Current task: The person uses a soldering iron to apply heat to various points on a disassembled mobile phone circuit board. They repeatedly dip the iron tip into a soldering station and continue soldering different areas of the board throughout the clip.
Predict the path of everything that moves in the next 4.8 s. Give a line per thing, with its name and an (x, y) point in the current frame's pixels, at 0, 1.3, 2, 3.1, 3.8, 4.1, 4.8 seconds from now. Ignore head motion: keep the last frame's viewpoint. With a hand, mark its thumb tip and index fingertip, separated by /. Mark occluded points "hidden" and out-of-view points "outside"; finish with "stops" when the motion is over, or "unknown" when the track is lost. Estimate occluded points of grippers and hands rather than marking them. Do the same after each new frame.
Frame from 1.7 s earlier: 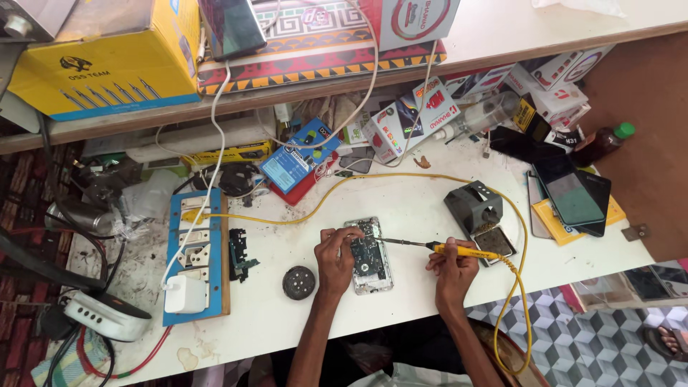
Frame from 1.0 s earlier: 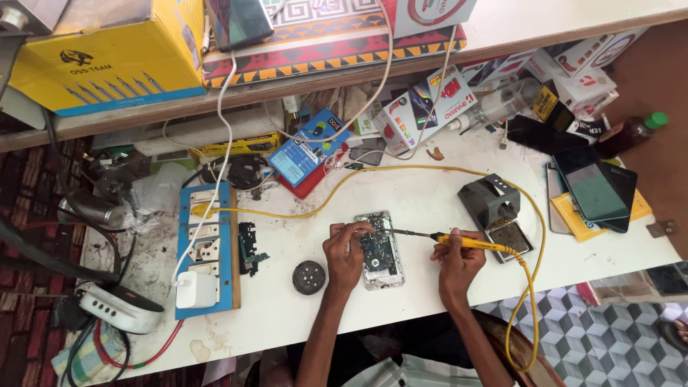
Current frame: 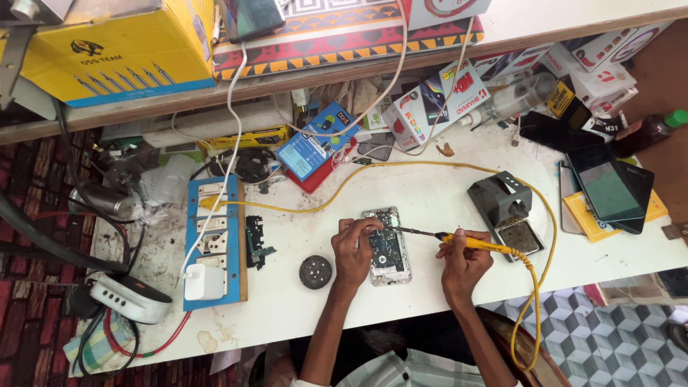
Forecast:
yellow soldering iron: (456, 240) (459, 234) (456, 234) (471, 260) stops
right hand: (460, 231)/(458, 236) (463, 225)/(458, 231) (460, 225)/(457, 231) (478, 250)/(479, 253) (474, 256)/(481, 254) stops

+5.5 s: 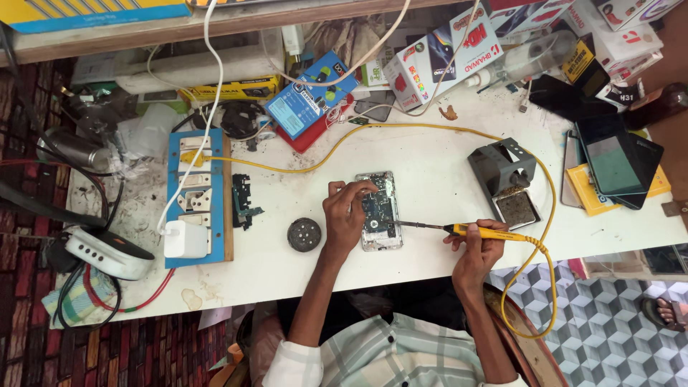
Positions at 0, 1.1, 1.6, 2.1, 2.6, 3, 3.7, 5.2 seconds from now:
yellow soldering iron: (466, 230) (475, 234) (487, 227) (488, 226) (485, 229) (481, 224) (476, 228) (468, 229)
thin metal tweezers: (367, 192) hidden hidden hidden hidden hidden (355, 167) (362, 177)
left hand: (361, 190)/(372, 187) (349, 179)/(354, 173) (377, 214)/(352, 205) (374, 220)/(354, 215) (407, 291)/(420, 291) (419, 295)/(426, 288) (356, 167)/(362, 144) (358, 178)/(369, 171)
right hand: (473, 225)/(480, 224) (488, 224)/(491, 222) (504, 223)/(501, 222) (500, 222)/(497, 223) (499, 218)/(497, 219) (495, 218)/(493, 220) (487, 221)/(487, 223) (475, 221)/(477, 223)

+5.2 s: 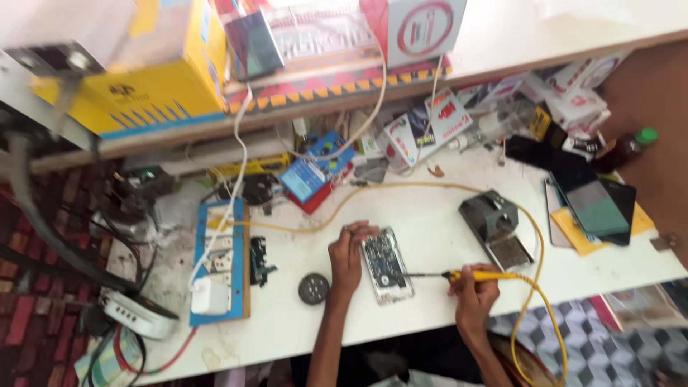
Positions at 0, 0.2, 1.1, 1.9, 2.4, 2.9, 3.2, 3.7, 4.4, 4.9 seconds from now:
yellow soldering iron: (462, 275) (462, 274) (469, 275) (468, 276) (462, 272) (466, 278) (475, 294) (477, 304) (465, 287) (452, 284)
right hand: (467, 267)/(469, 269) (467, 266)/(469, 268) (477, 267)/(477, 268) (474, 270)/(475, 271) (467, 264)/(471, 266) (471, 269)/(474, 269) (484, 285)/(486, 286) (477, 293)/(484, 294) (469, 280)/(477, 282) (456, 275)/(462, 276)

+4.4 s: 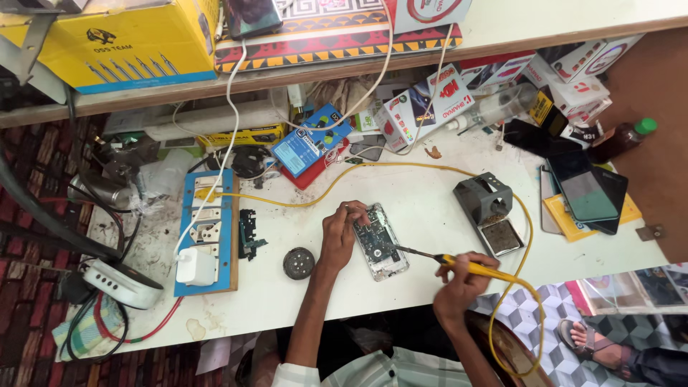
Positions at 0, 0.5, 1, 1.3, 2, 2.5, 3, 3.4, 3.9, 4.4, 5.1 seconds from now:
yellow soldering iron: (458, 263) (445, 260) (453, 244) (444, 253) stops
right hand: (462, 256)/(469, 258) (449, 251)/(455, 252) (457, 239)/(452, 234) (448, 246)/(443, 246) (451, 243)/(444, 244) (450, 241)/(442, 243) (450, 239)/(442, 242) (450, 241)/(441, 243) (446, 242)/(438, 244) (460, 239)/(449, 239) (453, 240)/(444, 243)

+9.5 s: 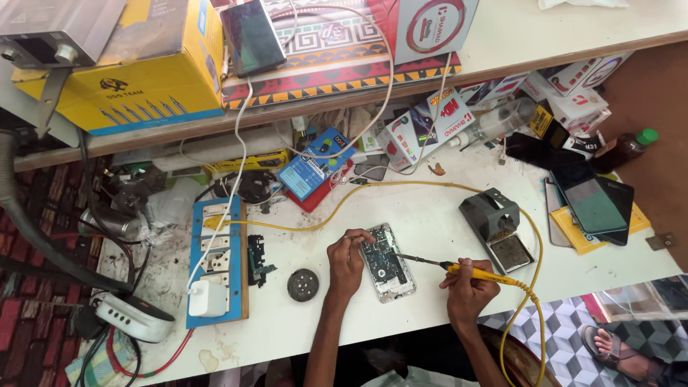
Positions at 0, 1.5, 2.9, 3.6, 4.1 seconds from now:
yellow soldering iron: (462, 270) (455, 268) (457, 272) (443, 267) (444, 266)
right hand: (466, 259)/(459, 265) (456, 261)/(450, 263) (458, 266)/(454, 267) (439, 264)/(441, 259) (440, 263)/(442, 259)

